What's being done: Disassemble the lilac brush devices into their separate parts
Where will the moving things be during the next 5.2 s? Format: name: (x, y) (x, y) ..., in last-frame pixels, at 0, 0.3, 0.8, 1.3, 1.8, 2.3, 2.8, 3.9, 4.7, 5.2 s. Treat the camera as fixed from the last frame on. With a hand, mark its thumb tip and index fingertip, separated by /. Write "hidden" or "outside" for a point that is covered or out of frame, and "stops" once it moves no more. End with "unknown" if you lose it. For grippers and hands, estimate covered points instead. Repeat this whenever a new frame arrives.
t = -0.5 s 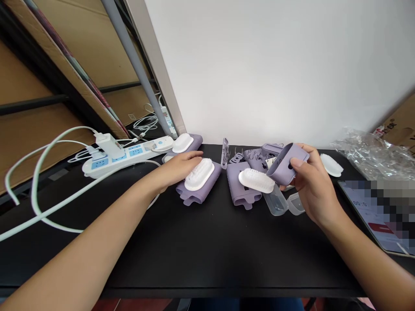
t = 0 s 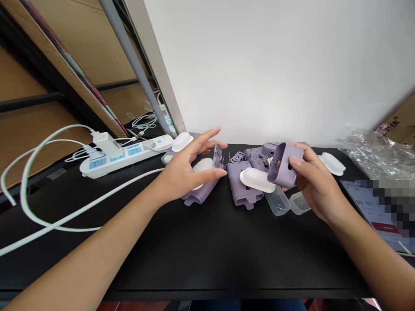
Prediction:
lilac brush housing: (200, 189) (200, 189) (200, 189) (200, 189) (200, 189) (200, 189) (200, 189) (205, 184) (197, 148) (227, 160)
white oval brush head: (202, 168) (202, 168) (202, 168) hidden hidden hidden hidden (202, 169) (182, 152) (218, 167)
lilac end cap with spring: (285, 165) (288, 155) (314, 137) (292, 158) (283, 162) (315, 138) (306, 148) (330, 173) (328, 175) (323, 177)
left hand: (226, 171)/(221, 129) (209, 139)/(219, 140) (272, 150)/(257, 142) (252, 163)/(252, 142) (251, 169)/(251, 165) (255, 163)/(254, 165) (253, 152)/(256, 153) (217, 168)/(206, 148) (195, 134)/(208, 134) (224, 151)/(218, 130)
right hand: (287, 157)/(280, 150) (283, 170)/(285, 138) (303, 144)/(315, 125) (289, 157)/(284, 139) (282, 166)/(280, 135) (309, 142)/(321, 123) (303, 147)/(305, 129) (319, 167)/(327, 156) (277, 163)/(273, 143) (244, 211)/(253, 152)

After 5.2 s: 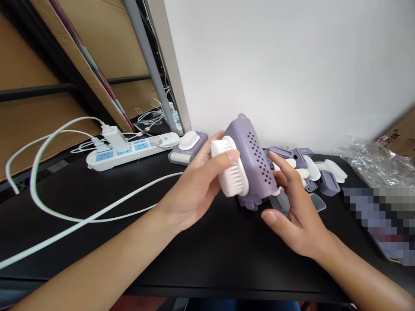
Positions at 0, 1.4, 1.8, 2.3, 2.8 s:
lilac brush housing: (252, 161) (283, 221) (283, 225) (286, 239) (286, 237)
white oval brush head: (230, 167) (299, 188) (299, 188) (304, 196) (301, 194)
left hand: (240, 152)/(231, 131) (298, 234)/(289, 182) (300, 239)/(295, 184) (304, 238)/(295, 199) (306, 239)/(294, 199)
right hand: (256, 211)/(267, 154) (311, 209)/(286, 151) (302, 199)/(282, 153) (307, 216)/(277, 178) (307, 213)/(276, 173)

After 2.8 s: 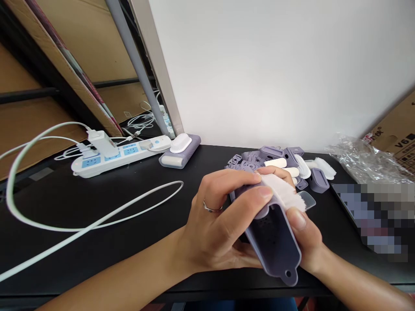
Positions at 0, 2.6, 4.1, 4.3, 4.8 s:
lilac brush housing: (271, 235) (228, 190) (212, 177) stops
white oval brush head: (284, 193) (269, 204) (280, 176) stops
lilac brush body with white bristles: (180, 150) (180, 150) (186, 145) (187, 145) (196, 125)
left hand: (290, 236)/(273, 198) (242, 222)/(241, 144) (194, 152)/(186, 140) (195, 157)/(182, 137) (183, 121)/(202, 124)
right hand: (289, 211)/(263, 173) (256, 222)/(260, 196) (279, 174)/(282, 165) (281, 168)/(280, 163) (289, 164)/(287, 153)

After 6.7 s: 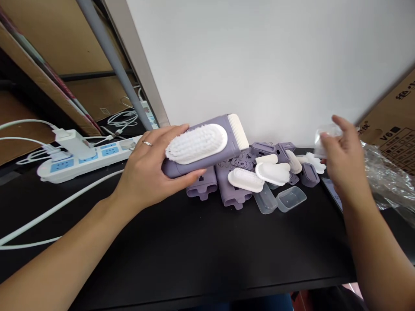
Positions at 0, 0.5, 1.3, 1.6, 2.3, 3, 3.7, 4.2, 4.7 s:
lilac brush body with white bristles: (201, 145) (217, 166) (228, 185) (229, 185) (219, 165) (178, 130) (186, 138) (205, 159) (205, 163)
clear plastic roller cover: (327, 141) (309, 158) (309, 166) stops
white lint roller: (238, 131) (255, 159) (279, 178) (280, 179) (265, 156) (214, 172) (213, 171) hidden hidden
left hand: (200, 168)/(191, 125) (211, 181)/(215, 140) (218, 205)/(235, 168) (221, 205)/(235, 168) (219, 180)/(219, 154) (180, 141)/(177, 129) (186, 155)/(178, 132) (205, 182)/(194, 140) (204, 184)/(193, 141)
right hand: (325, 137)/(333, 120) (299, 149)/(305, 145) (286, 197)/(262, 157) (287, 195)/(263, 167) (267, 178)/(266, 148) (217, 179)/(214, 173) (212, 184)/(213, 168) (247, 156)/(248, 143) (242, 162)/(240, 142)

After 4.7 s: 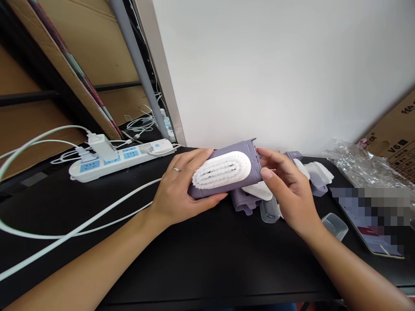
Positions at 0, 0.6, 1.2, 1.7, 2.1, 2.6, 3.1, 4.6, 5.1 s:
lilac brush body with white bristles: (225, 169) (236, 190) (208, 160) (213, 168) (212, 174) (212, 173) (222, 160) (209, 156) (206, 149)
lilac end cap with spring: hidden (217, 227) (231, 184) (249, 181) (247, 188) (250, 183) (254, 177) (251, 173) (255, 172)
left hand: (221, 188)/(216, 149) (209, 175)/(219, 149) (183, 139)/(184, 140) (186, 141)/(180, 156) (193, 143)/(182, 162) (191, 142)/(188, 155) (197, 148)/(196, 148) (187, 143)/(196, 144) (181, 138)/(188, 144)
right hand: (259, 170)/(256, 151) (265, 162)/(257, 150) (236, 183)/(230, 185) (242, 184)/(240, 180) (241, 189)/(242, 188) (245, 184)/(245, 185) (246, 176)/(246, 175) (248, 174)/(244, 171) (252, 172)/(249, 169)

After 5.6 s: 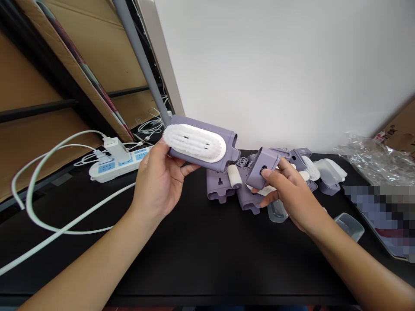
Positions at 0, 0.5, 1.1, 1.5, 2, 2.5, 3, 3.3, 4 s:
lilac brush body with white bristles: (200, 143) (223, 155) (215, 150) (213, 148) (220, 155) (197, 135) (200, 137) (185, 128) (182, 164)
lilac end cap with spring: (263, 168) (259, 175) (257, 176) (264, 169) (261, 169) (272, 162) (278, 163) (291, 160) (293, 156)
left hand: (177, 132)/(185, 137) (211, 163)/(202, 136) (213, 161)/(200, 144) (209, 157)/(195, 136) (211, 161)/(193, 133) (198, 147)/(184, 130) (194, 143)/(184, 134) (182, 136)/(172, 128) (180, 145)/(186, 148)
right hand: (259, 168)/(257, 168) (252, 173)/(251, 162) (252, 173)/(250, 164) (262, 166)/(260, 160) (261, 166)/(262, 150) (270, 162)/(269, 147) (278, 161)/(275, 145) (292, 157)/(288, 146) (294, 151)/(290, 148)

